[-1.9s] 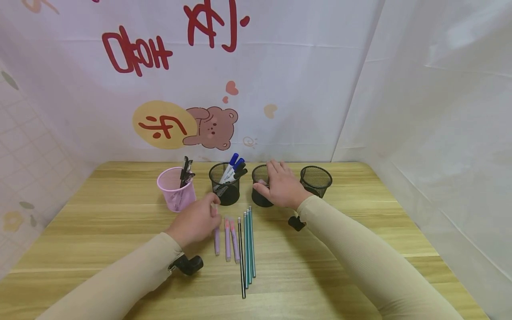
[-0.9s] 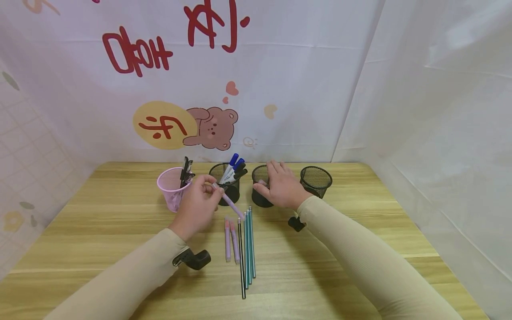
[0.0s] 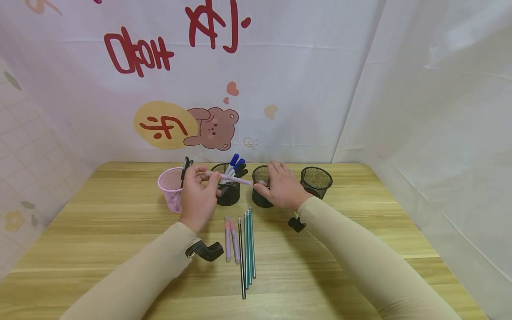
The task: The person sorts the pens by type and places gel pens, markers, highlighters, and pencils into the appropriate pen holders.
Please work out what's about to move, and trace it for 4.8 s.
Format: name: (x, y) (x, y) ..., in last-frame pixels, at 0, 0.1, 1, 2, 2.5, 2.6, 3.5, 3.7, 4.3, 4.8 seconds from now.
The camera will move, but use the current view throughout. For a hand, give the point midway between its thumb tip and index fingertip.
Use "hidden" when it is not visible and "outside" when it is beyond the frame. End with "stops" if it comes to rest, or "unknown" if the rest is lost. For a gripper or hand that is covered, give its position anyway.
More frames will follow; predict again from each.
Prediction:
pink highlighter: (229, 178) (230, 177) (244, 177) (261, 180) hidden hidden hidden hidden hidden hidden
left hand: (212, 171) (213, 171) (232, 172) (244, 175) (244, 181) (243, 184) (229, 217) (228, 219) (228, 221) (224, 224)

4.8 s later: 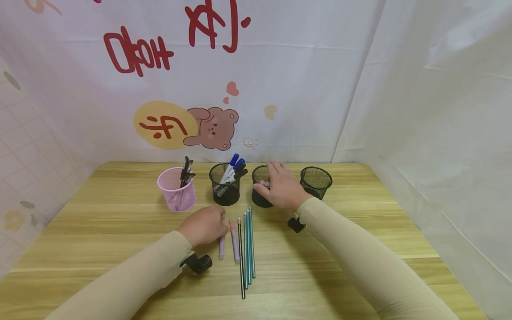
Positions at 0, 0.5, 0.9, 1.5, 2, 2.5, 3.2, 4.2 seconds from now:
pink highlighter: (222, 239) (223, 240) (222, 240) (222, 231) (228, 214) (234, 198) (237, 186) (238, 173)
left hand: (224, 224) (224, 229) (224, 229) (227, 213) (228, 197) (231, 181) (229, 171) (226, 162)

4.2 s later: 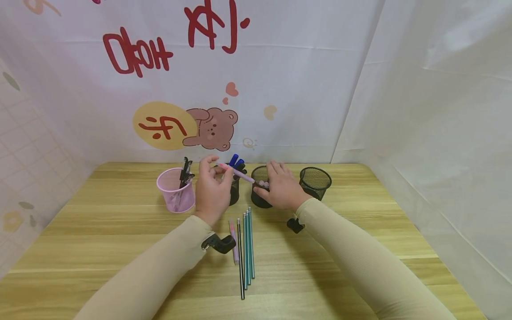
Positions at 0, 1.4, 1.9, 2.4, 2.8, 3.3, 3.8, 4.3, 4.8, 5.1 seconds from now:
pink highlighter: (238, 173) (252, 178) (257, 180) hidden hidden hidden hidden hidden hidden hidden
left hand: (225, 163) (241, 172) (246, 174) (246, 179) (246, 188) (240, 207) (235, 220) (233, 228) stops

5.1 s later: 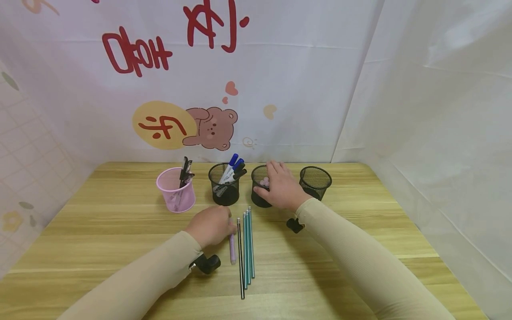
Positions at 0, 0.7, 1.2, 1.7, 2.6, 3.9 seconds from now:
pink highlighter: (232, 242) (230, 242) (228, 240) (229, 236) (238, 222) (242, 177)
left hand: (232, 230) (233, 227) (232, 222) (234, 219) (238, 201) (229, 166)

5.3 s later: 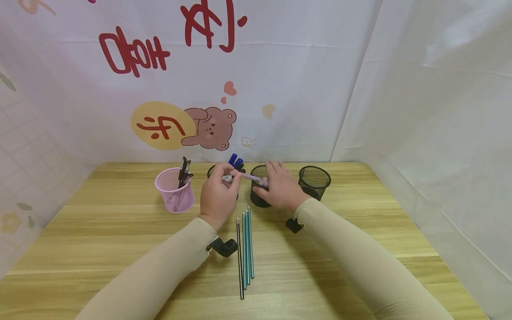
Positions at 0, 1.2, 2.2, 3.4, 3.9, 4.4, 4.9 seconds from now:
left hand: (237, 172) (244, 178) (238, 206) (234, 225) (237, 228) stops

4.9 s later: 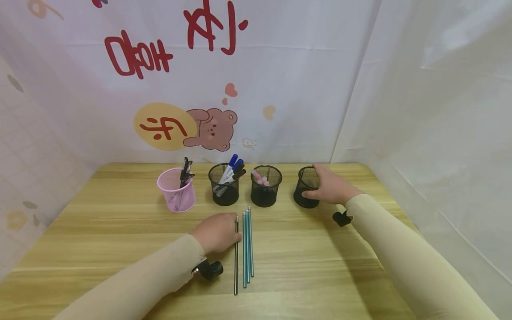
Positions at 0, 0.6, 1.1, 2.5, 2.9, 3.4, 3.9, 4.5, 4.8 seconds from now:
black pencil: (236, 256) (233, 255) (231, 253) (251, 195) (250, 187) (249, 178) (251, 170) (266, 164) (275, 165)
left hand: (239, 231) (237, 227) (233, 229) (234, 169) (230, 165) (227, 160) (229, 156) (243, 153) (254, 153)

